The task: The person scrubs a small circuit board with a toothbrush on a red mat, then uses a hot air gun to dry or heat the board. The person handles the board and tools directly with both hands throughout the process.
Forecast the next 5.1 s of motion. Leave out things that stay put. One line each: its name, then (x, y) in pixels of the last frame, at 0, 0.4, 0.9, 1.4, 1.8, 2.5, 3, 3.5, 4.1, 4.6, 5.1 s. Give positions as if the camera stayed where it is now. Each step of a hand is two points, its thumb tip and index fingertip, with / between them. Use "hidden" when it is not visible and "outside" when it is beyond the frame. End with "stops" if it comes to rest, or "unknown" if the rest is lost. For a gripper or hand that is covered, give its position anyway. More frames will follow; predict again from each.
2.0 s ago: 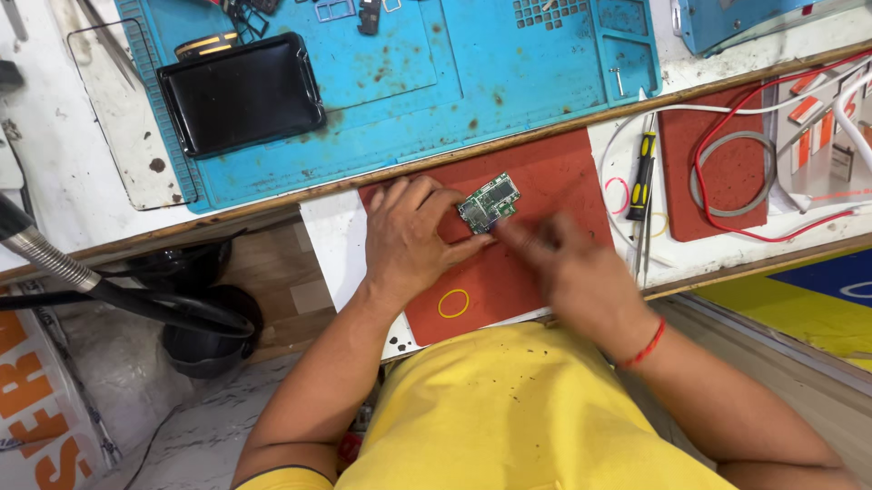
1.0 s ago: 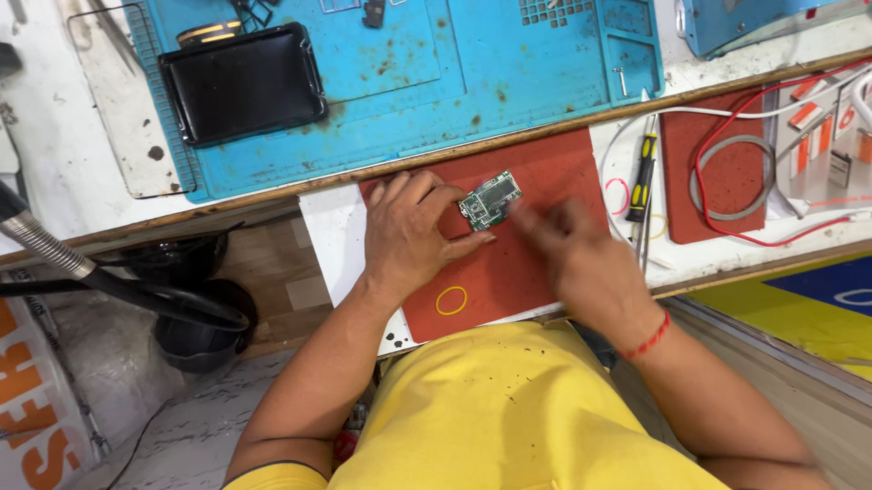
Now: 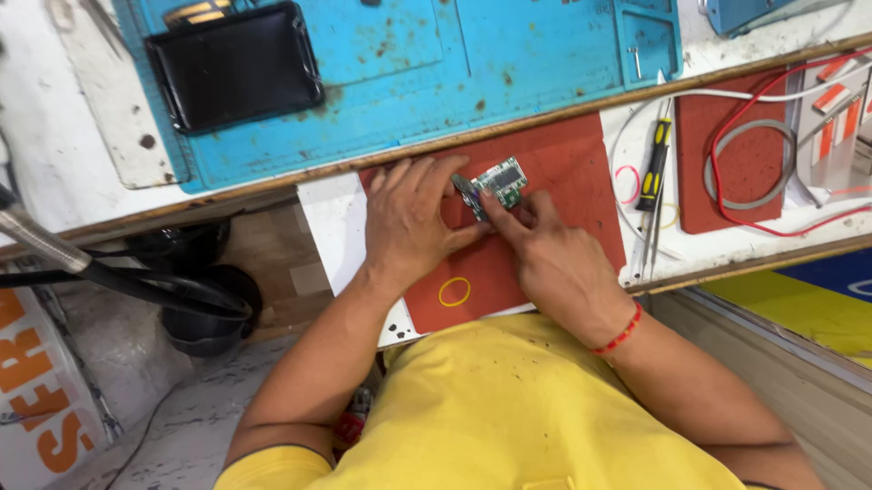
small green circuit board: (497, 184) (498, 177) (495, 184) (496, 187) (497, 184) (500, 189) (502, 195) (502, 198) (499, 201) (501, 192) (497, 188)
purple toothbrush: (471, 196) (477, 199) (494, 207) (516, 193) (494, 216) (506, 198) (516, 203) (511, 208) (496, 220) (486, 196) (523, 188)
left hand: (484, 228)/(463, 160) (483, 222)/(464, 161) (488, 223)/(467, 182) (494, 225)/(469, 185) (488, 227)/(470, 180) (488, 229)/(471, 186) (496, 232)/(469, 193) (494, 237)/(467, 198) (489, 241)/(469, 195) (485, 232)/(459, 164) (487, 228)/(462, 176)
right hand: (535, 244)/(494, 197) (542, 251)/(501, 201) (558, 259)/(513, 206) (566, 245)/(528, 191) (558, 268)/(512, 219) (553, 259)/(519, 202) (562, 265)/(528, 209) (556, 260)/(519, 212) (554, 275)/(509, 225) (548, 258)/(509, 204) (576, 241)/(542, 188)

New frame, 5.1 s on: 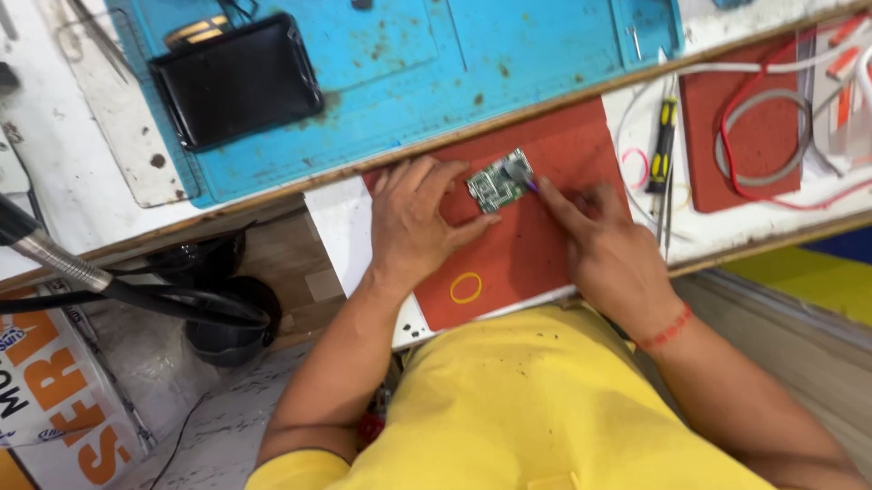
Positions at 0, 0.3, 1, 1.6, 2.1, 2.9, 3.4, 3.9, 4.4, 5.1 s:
small green circuit board: (499, 181) (501, 180) (499, 182) (497, 186) (501, 204) (494, 200) (493, 202) (481, 199) (484, 207) (501, 200)
purple toothbrush: (525, 180) (522, 179) (519, 182) (524, 183) (520, 213) (528, 179) (520, 178) (505, 179) (500, 200) (513, 201)
left hand: (490, 221)/(463, 170) (492, 219)/(469, 181) (489, 220)/(466, 180) (489, 222)/(469, 183) (496, 237)/(469, 205) (500, 235)/(471, 189) (494, 233)/(467, 195) (484, 233)/(451, 196) (485, 242)/(459, 199) (495, 238)/(469, 194)
right hand: (580, 230)/(543, 179) (575, 231)/(531, 178) (569, 239)/(532, 186) (574, 228)/(541, 176) (575, 263)/(531, 219) (566, 226)/(543, 184) (573, 225)/(539, 181) (556, 236)/(517, 195) (545, 235)/(508, 198) (568, 235)/(532, 205)

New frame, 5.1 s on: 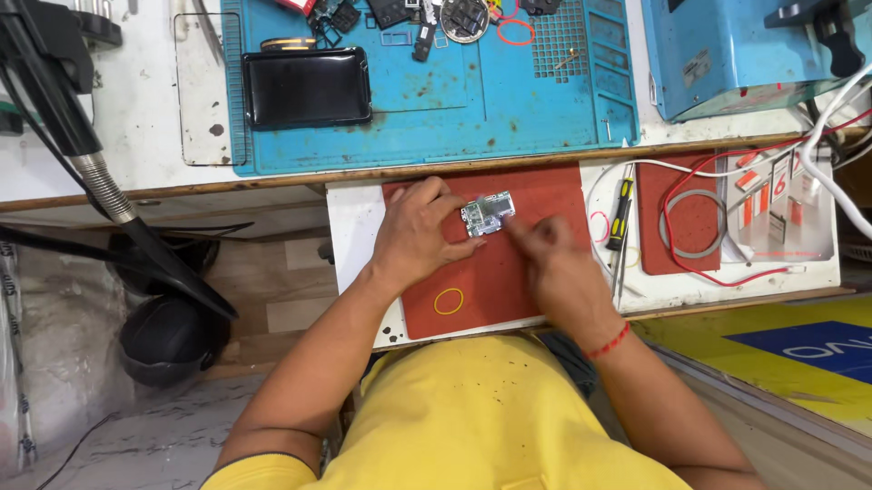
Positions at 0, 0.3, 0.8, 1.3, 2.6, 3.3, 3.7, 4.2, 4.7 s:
purple toothbrush: (496, 218) (505, 206) (485, 227) (481, 209) (491, 224) (483, 232) (476, 216) (494, 241) (487, 265)
right hand: (535, 253)/(510, 223) (542, 253)/(514, 211) (537, 276)/(500, 230) (523, 259)/(499, 216) (535, 267)/(502, 224) (537, 267)/(505, 223) (520, 256)/(489, 217) (535, 290)/(510, 246) (504, 324)/(485, 310)

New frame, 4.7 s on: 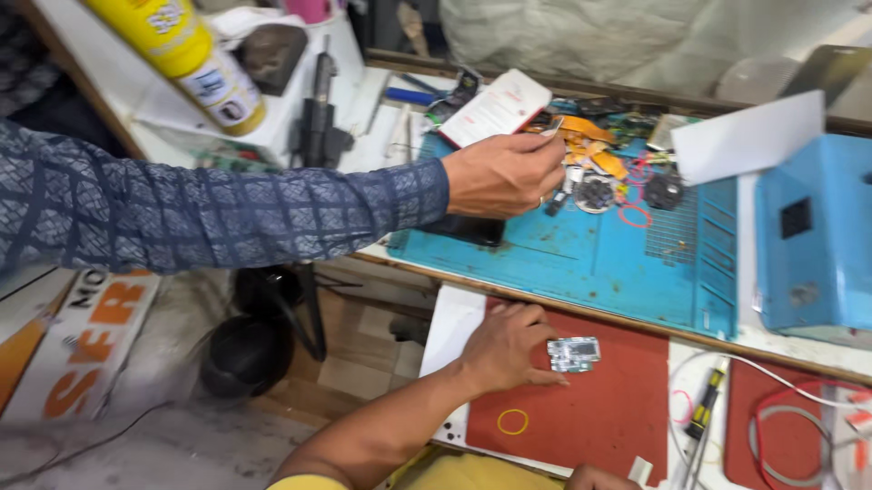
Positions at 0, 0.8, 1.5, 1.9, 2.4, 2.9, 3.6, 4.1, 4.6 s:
small green circuit board: (574, 354) (577, 358) (575, 368) (574, 363) (580, 368) (573, 376) (576, 365) (575, 361) (574, 376)
purple toothbrush: (558, 409) (539, 436) (602, 368) (576, 380) (596, 371) (595, 369) (604, 365) (591, 357) (604, 380)
left hand: (563, 388)/(558, 340) (565, 395)/(553, 346) (564, 401)/(552, 355) (560, 394)/(553, 352) (567, 396)/(558, 355) (564, 401)/(551, 360) (564, 395)/(562, 346) stops
right hand: (558, 481)/(542, 458) (579, 428)/(569, 399) (622, 428)/(605, 388) (612, 433)/(594, 385) (613, 433)/(596, 384) (618, 433)/(597, 383) (627, 429)/(607, 376) (637, 401)/(608, 360) (664, 425)/(612, 375)

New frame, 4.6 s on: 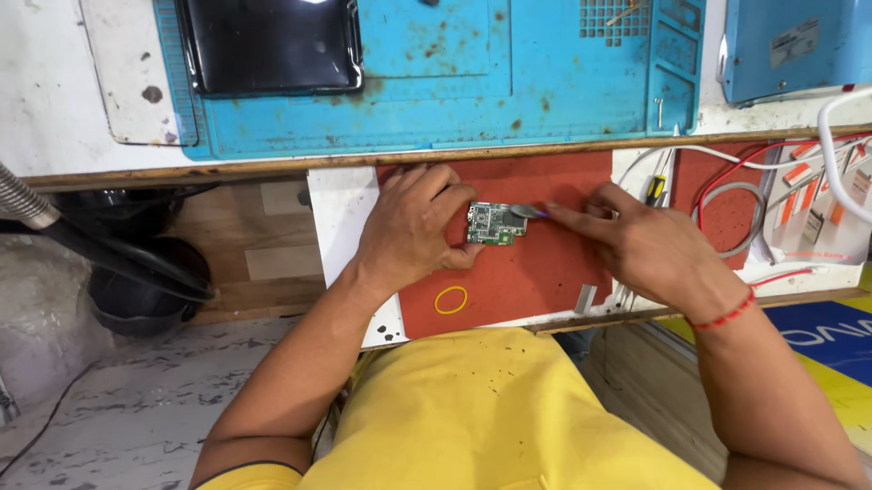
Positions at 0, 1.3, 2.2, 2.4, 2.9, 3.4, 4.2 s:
purple toothbrush: (531, 212) (514, 198) (520, 211) (513, 214) (509, 213) (483, 215) (499, 232)
left hand: (473, 248)/(470, 199) (483, 259)/(459, 213) (485, 255)/(459, 215) (482, 253)/(459, 208) (485, 255)/(467, 199) (482, 258)/(467, 183) (483, 254)/(463, 211)
right hand: (601, 242)/(539, 204) (551, 263)/(515, 217) (557, 277)/(525, 227) (548, 266)/(515, 220) (556, 274)/(522, 226) (539, 282)/(501, 229) (547, 280)/(516, 225)

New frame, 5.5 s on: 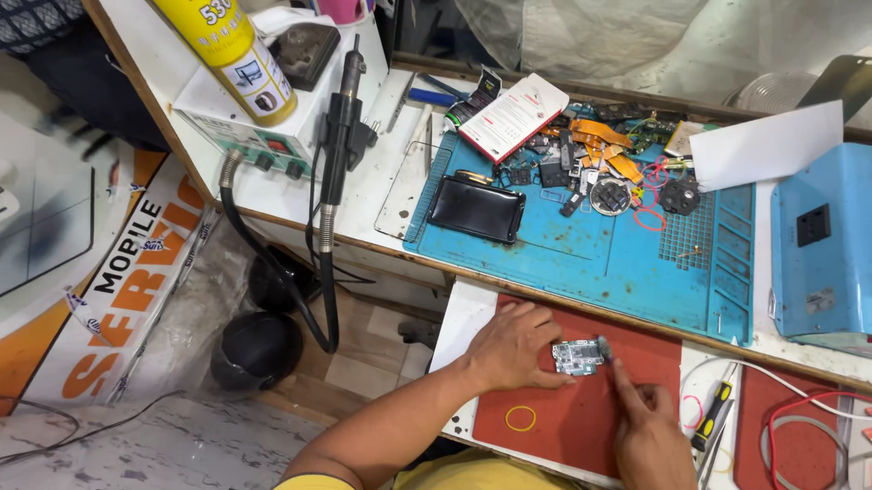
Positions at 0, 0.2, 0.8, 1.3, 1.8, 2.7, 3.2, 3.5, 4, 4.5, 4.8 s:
purple toothbrush: (606, 353) (600, 352) (590, 367) (580, 361) (592, 364) (603, 369) (595, 360) (607, 356) (593, 361) (591, 365) (605, 338)
left hand: (568, 386)/(552, 342) (569, 387)/(555, 342) (575, 381)/(565, 341) (567, 370)/(560, 335) (558, 378)/(559, 344) (574, 383)/(570, 342) (566, 381)/(559, 349) (566, 383)/(558, 348) (566, 379)/(560, 343) (565, 372)/(559, 338) (565, 372)/(559, 336)
right hand: (620, 416)/(604, 371) (619, 413)/(601, 367) (628, 424)/(604, 374) (625, 416)/(599, 361) (635, 402)/(594, 365) (631, 439)/(609, 378) (628, 416)/(606, 363) (635, 427)/(613, 368) (623, 418)/(605, 361) (627, 417)/(610, 365) (627, 398)/(609, 348)

